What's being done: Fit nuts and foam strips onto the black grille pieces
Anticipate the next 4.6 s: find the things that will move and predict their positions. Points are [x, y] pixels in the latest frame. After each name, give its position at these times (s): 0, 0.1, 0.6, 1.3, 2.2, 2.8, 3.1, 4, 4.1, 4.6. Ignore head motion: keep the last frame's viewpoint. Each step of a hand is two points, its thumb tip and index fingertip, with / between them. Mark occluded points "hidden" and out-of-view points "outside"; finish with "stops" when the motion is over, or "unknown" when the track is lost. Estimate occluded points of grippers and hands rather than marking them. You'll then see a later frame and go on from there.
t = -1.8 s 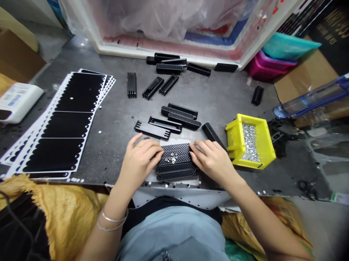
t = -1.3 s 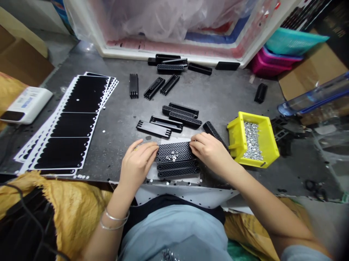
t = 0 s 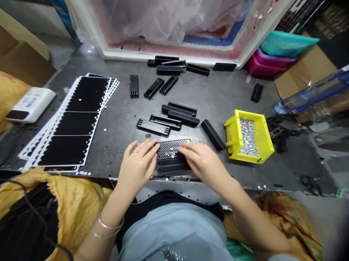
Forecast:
left hand: [158, 156]/[164, 147] [161, 157]/[168, 150] [164, 154]/[168, 154] [158, 157]/[162, 150] [159, 161]/[162, 152] [156, 160]/[161, 153] [165, 162]/[171, 157] [160, 164]/[165, 161] stops
right hand: [186, 156]/[176, 150] [181, 158]/[168, 151] [181, 151]/[177, 151] [185, 153]/[178, 149] [188, 164]/[191, 150] [194, 160]/[191, 152] [180, 158]/[179, 157] [191, 169]/[194, 160] [192, 168]/[194, 159] [181, 163]/[179, 160]

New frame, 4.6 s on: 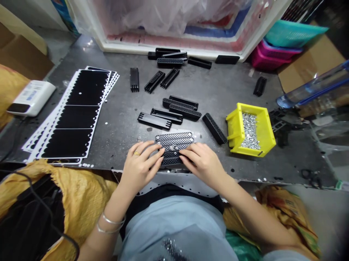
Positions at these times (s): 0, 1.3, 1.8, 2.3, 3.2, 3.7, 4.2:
left hand: [159, 158]/[166, 151] [162, 163]/[165, 148] [163, 164]/[159, 142] [167, 164]/[158, 142] [165, 160]/[157, 130] [173, 164]/[161, 136] [237, 183]/[234, 150]
right hand: [182, 156]/[180, 153] [189, 160]/[190, 160] [160, 162]/[161, 162] [177, 151]/[177, 151] [164, 171]/[160, 167] [179, 162]/[172, 156] [214, 145]/[199, 136]

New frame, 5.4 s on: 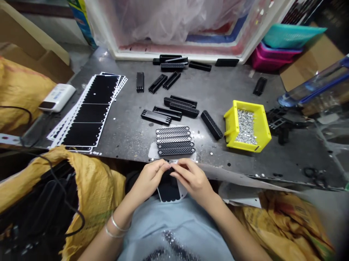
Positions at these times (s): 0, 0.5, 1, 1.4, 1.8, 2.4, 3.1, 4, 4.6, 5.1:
nearly empty white foam backing sheet: [204, 180] [189, 180] [189, 180] [189, 180] [189, 180] [182, 173] [184, 178] stops
full sheet of black foam strips: [92, 112] [92, 112] [92, 112] [92, 112] [92, 112] [92, 112] [92, 112] [88, 113] [148, 126] [173, 168]
black foam strip: [170, 174] [171, 156] [169, 154] [173, 152] stops
black foam strip: hidden hidden hidden hidden [145, 182] [131, 156] [164, 146] [172, 147] stops
left hand: [169, 164]/[170, 173] [157, 158]/[159, 159] [158, 153]/[159, 157] [158, 153]/[157, 159] [156, 150]/[155, 151] [140, 147]/[140, 146] [158, 147]/[158, 151] [103, 121]/[100, 121] [136, 175]/[142, 163] [187, 159]/[188, 143]
right hand: [177, 175]/[170, 167] [181, 155]/[175, 146] [165, 156]/[161, 154] [188, 151]/[184, 149] [184, 156]/[178, 150] [176, 157]/[169, 150] [170, 150]/[166, 147] [194, 150]/[191, 143] [231, 141]/[210, 132] [214, 155]/[213, 145]

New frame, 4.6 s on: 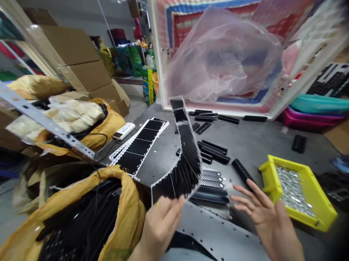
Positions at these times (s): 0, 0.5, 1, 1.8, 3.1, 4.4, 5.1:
full sheet of black foam strips: [188, 163] [207, 212] [198, 217] [195, 209] [195, 209] [198, 216] [193, 209]
black foam strip: hidden hidden [247, 222] [199, 180] [204, 183] stops
black foam strip: hidden hidden hidden hidden hidden [239, 213] [194, 176]
left hand: [172, 207]/[180, 195] [223, 205]/[223, 187] [246, 207]/[251, 214] [183, 177]/[184, 178] [188, 177]/[187, 181] [236, 200]/[238, 206] [186, 171]/[188, 173]
right hand: [274, 198]/[246, 181] [254, 211]/[251, 198] [251, 220]/[252, 197] [204, 181]/[201, 181] [220, 178]/[217, 179] [251, 220]/[245, 205] [195, 175]/[192, 175]

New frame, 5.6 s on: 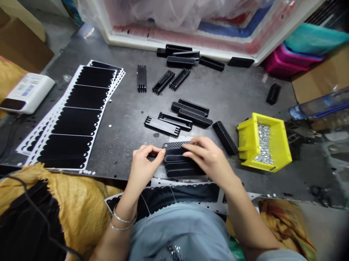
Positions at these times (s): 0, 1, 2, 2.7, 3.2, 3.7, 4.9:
black grille piece: [180, 145] [180, 145] [180, 145] [180, 145] [188, 140] [189, 140] [175, 148]
black grille piece: [181, 152] [181, 152] [181, 152] [181, 152] [189, 145] [196, 144] [187, 154]
black grille piece: [182, 159] [182, 159] [182, 159] [182, 159] [191, 152] [202, 150] [192, 163]
black grille piece: [183, 166] [183, 166] [183, 166] [183, 166] [194, 160] [196, 173] [181, 175]
black grille piece: [184, 173] [184, 173] [184, 173] [184, 173] [196, 168] [210, 185] [204, 174]
full sheet of black foam strips: [172, 196] [172, 198] [183, 195] stops
black foam strip: [184, 173] [184, 173] [184, 173] [184, 173] [196, 167] hidden hidden
black foam strip: [183, 165] [183, 165] [183, 165] [183, 165] [194, 160] hidden hidden
black foam strip: [182, 158] [182, 158] [182, 158] [182, 158] [191, 152] hidden hidden
black foam strip: [178, 152] [181, 151] [181, 151] [181, 151] [189, 146] hidden hidden
black foam strip: hidden [220, 190] [172, 145] [180, 145] [189, 140] hidden hidden
left hand: [163, 151]/[164, 155] [218, 188]/[218, 193] [162, 144]/[166, 144] [163, 143]/[164, 144] [191, 175]/[189, 139] [194, 151]/[192, 143] [173, 182]/[170, 174]
right hand: [185, 153]/[181, 148] [228, 196]/[223, 187] [169, 148]/[167, 150] [196, 144]/[192, 144] [219, 172]/[216, 153] [194, 151]/[199, 131] [216, 176]/[213, 159]

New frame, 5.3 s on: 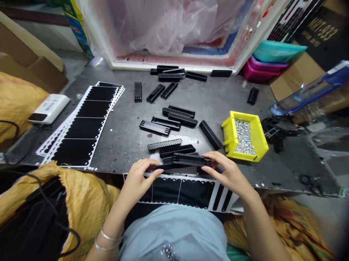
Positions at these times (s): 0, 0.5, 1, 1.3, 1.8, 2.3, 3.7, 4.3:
black grille piece: [170, 165] [176, 167] [178, 166] [177, 166] [179, 165] [178, 166] [176, 167] [175, 160]
black grille piece: [192, 161] [193, 174] [196, 182] [194, 195] [192, 207] [180, 176] [180, 174] [175, 166]
left hand: [161, 172]/[159, 168] [161, 174]/[164, 173] [160, 172]/[162, 165] [162, 174]/[165, 165] [167, 166]/[172, 159] [166, 159]/[168, 157] [161, 162]/[162, 158] [172, 173]/[158, 137]
right hand: [205, 169]/[202, 157] [206, 175]/[207, 173] [209, 174]/[206, 165] [209, 172]/[203, 171] [198, 211]/[186, 199] [192, 175]/[182, 170] [192, 148]/[189, 148] [187, 170]/[189, 156]

